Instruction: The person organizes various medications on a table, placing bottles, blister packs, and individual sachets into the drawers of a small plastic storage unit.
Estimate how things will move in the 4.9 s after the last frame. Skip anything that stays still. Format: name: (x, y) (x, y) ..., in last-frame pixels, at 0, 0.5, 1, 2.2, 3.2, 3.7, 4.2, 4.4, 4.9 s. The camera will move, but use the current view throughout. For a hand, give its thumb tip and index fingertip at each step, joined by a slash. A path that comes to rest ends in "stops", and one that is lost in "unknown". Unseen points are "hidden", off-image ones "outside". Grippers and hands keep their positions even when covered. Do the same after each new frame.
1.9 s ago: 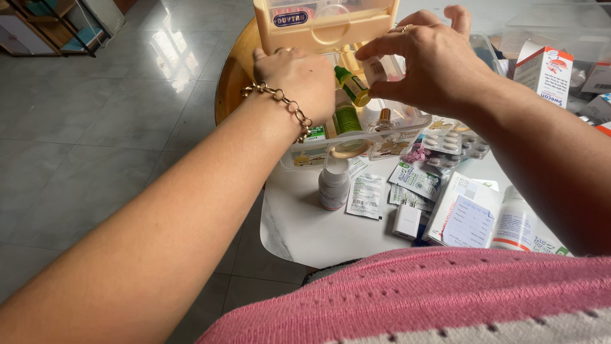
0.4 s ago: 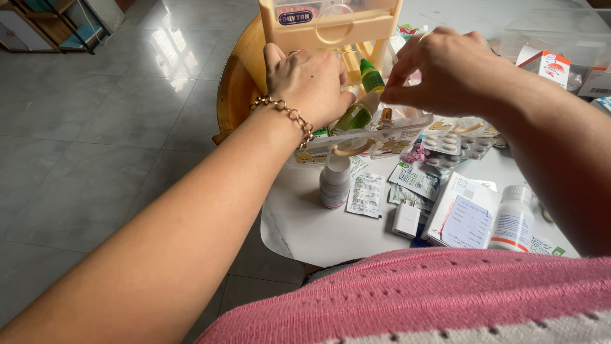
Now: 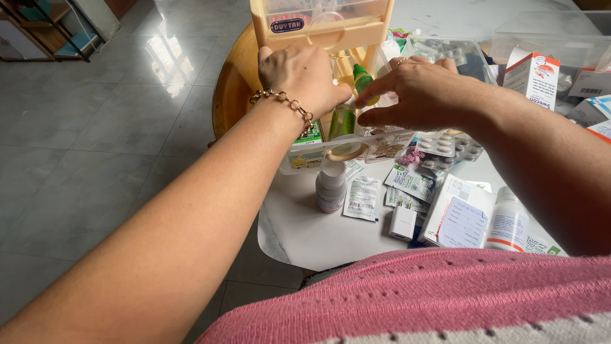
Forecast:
yellow bottle with pointed green cap: (364, 84) (363, 78) (368, 94) (369, 72) (339, 78) (340, 70) (341, 61) (342, 56) (346, 70)
small glass bottle with gold cap: (378, 122) (378, 122) (378, 122) hidden hidden hidden (354, 92) stops
grey cream jar: hidden hidden hidden (521, 122) (462, 70) (416, 58) (395, 70) (375, 106) (373, 117)
left hand: (343, 95)/(319, 84) (371, 95)/(355, 98) (363, 122)/(363, 106) (416, 94)/(420, 82) (336, 91)/(334, 71) (369, 128)/(370, 103) (357, 114)/(351, 82) (342, 104)/(344, 88) (327, 95)/(327, 96)
right hand: (364, 126)/(360, 110) (370, 88)/(363, 69) (366, 102)/(363, 79) (450, 138)/(448, 129) (450, 73)/(463, 39) (414, 49)/(412, 21) (373, 81)/(380, 29) (356, 109)/(361, 79) (350, 95)/(358, 91)

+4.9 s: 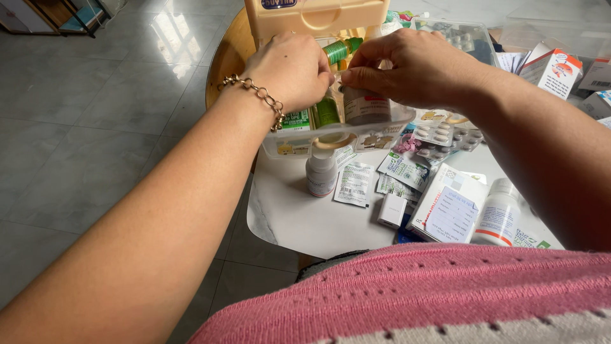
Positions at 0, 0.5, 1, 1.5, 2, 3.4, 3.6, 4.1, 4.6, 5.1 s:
grey cream jar: (366, 100) (356, 94) stops
small white dropper bottle: hidden hidden (318, 62) (318, 62) (318, 62) (304, 77) hidden hidden hidden hidden
teal plastic case: (405, 124) (405, 124) (405, 124) (405, 124) (405, 124) (404, 37) (362, 37) (344, 43) (326, 44) (303, 47)
left hand: (324, 78)/(324, 79) (323, 71)/(327, 65) (280, 50)/(282, 40) (229, 142)/(244, 156) (252, 54)/(242, 52) (316, 78)/(312, 71) (308, 74)/(302, 75) (326, 63)/(311, 47) (331, 64)/(320, 68) (310, 78)/(295, 65)
right hand: (346, 78)/(356, 75) (345, 84)/(349, 65) (418, 45)/(415, 39) (474, 140)/(475, 135) (472, 134)/(475, 130) (397, 45)/(392, 39) (359, 40)/(374, 38) (337, 41)/(343, 21) (331, 49)/(332, 32) (324, 56)/(314, 48)

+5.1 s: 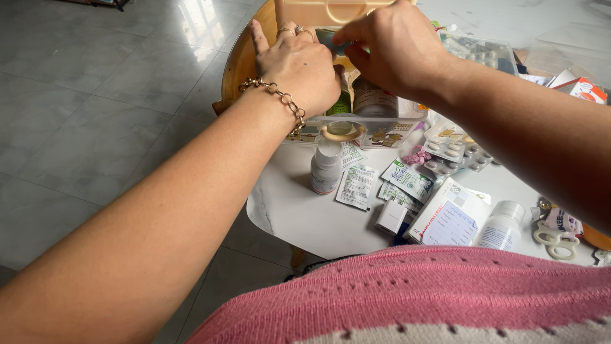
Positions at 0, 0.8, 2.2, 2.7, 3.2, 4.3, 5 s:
teal plastic case: (331, 40) (344, 34) (344, 34) hidden hidden hidden hidden
clear plastic drawer with ring handle: (344, 96) (344, 96) (351, 69) (336, 33) (333, 31) (340, 40) (340, 40)
white pill bottle: (327, 168) (327, 168) (327, 168) (327, 168) (327, 168) (321, 132) (407, 126)
clear plastic drawer with ring handle: (473, 97) (473, 97) (473, 97) (473, 97) (473, 97) (473, 97) (604, 88)
left hand: (332, 74)/(318, 59) (336, 116)/(314, 81) (335, 115)/(283, 15) (324, 48)/(284, 1) (322, 32)/(285, 12) (338, 138)/(322, 114) (417, 142)/(409, 107)
right hand: (350, 53)/(341, 43) (490, 90)/(484, 94) unknown

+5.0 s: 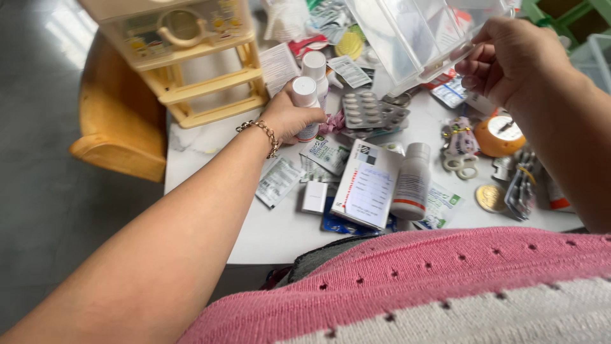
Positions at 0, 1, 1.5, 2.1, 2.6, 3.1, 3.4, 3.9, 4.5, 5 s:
white pill bottle: (305, 107) (351, 94) stops
clear plastic drawer with ring handle: (425, 33) (213, 151) (249, 135) (267, 140) (254, 124) (248, 126) (252, 123) (246, 119) (234, 110) (234, 110)
white and orange Swecon box: (393, 57) (393, 57) (393, 57) (393, 57) (393, 57) (393, 57) (393, 57) (393, 57) (436, 52) (452, 90)
left hand: (325, 119)/(311, 85) (154, 158)/(175, 157) (186, 110)/(204, 118) (188, 71)/(145, 44) (189, 73)/(151, 34) (183, 75)/(150, 35) (184, 79)/(148, 37) (180, 86)/(130, 48) (250, 66)/(237, 36) (326, 49)/(330, 36)
right hand: (476, 40)/(467, 46) (299, 110)/(311, 127) (260, 80)/(269, 53) (261, 70)/(257, 60) (263, 56)/(266, 42) (272, 86)/(281, 41) (275, 84)/(278, 41) (261, 78)/(273, 70) (425, 50)/(471, 17) (446, 68)/(477, 43)

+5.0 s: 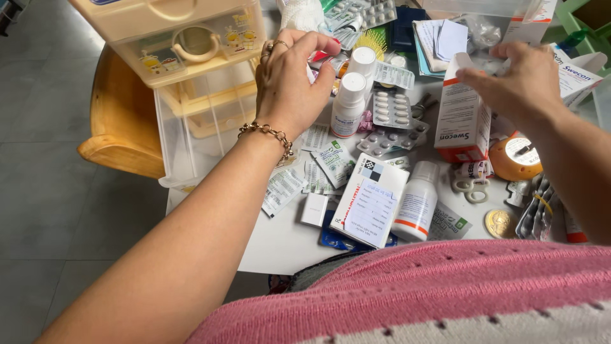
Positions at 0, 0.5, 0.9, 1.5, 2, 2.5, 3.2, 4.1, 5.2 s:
white and orange Swecon box: (463, 113) (463, 127) stops
stack of paper slips: (439, 45) (437, 39) (431, 75) (415, 90) stops
flat dark blue case: (406, 29) (406, 29) (406, 29) (429, 22) (419, 33) (217, 128) (246, 91) stops
flat green tube-shaped packet: hidden hidden hidden (423, 53) (423, 53) (423, 53) (422, 52) (465, 23) (216, 87)
left hand: (326, 65)/(331, 51) (340, 74)/(346, 65) (344, 64)/(353, 58) (350, 60)/(360, 57) (357, 29)/(343, 20) (209, 108)/(204, 101) (282, 135)/(258, 85) (286, 135)/(265, 90) (255, 115)/(220, 85)
right hand: (462, 81)/(499, 54) (426, 66)/(455, 41) (441, 58)/(445, 48) (419, 40)/(444, 25) outside/(416, 14) (300, 106)/(294, 103) (434, 39)/(437, 40) (471, 31)/(481, 28) (415, 18)/(413, 24)

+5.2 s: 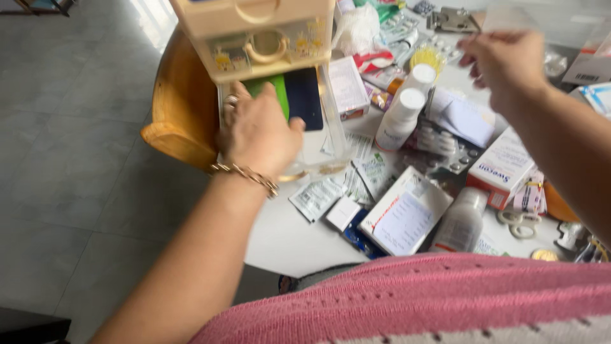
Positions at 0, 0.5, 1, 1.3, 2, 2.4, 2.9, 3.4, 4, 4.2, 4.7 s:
flat green tube-shaped packet: (267, 96) (255, 97) (254, 94) (255, 124) stops
small dark bottle with white cap: hidden hidden (419, 81) (435, 67) outside outside hidden hidden hidden hidden hidden
left hand: (297, 125)/(266, 93) (302, 137)/(284, 127) (299, 131)/(288, 114) (296, 114)/(288, 100) outside outside outside outside outside outside (256, 107)/(260, 92)
right hand: (462, 43)/(459, 49) (424, 65)/(409, 47) (433, 86)/(427, 72) (449, 68)/(450, 58) outside (298, 43)/outside (300, 55)/outside (314, 60)/outside (312, 74)/outside (316, 86)/outside (312, 162)/(316, 128)

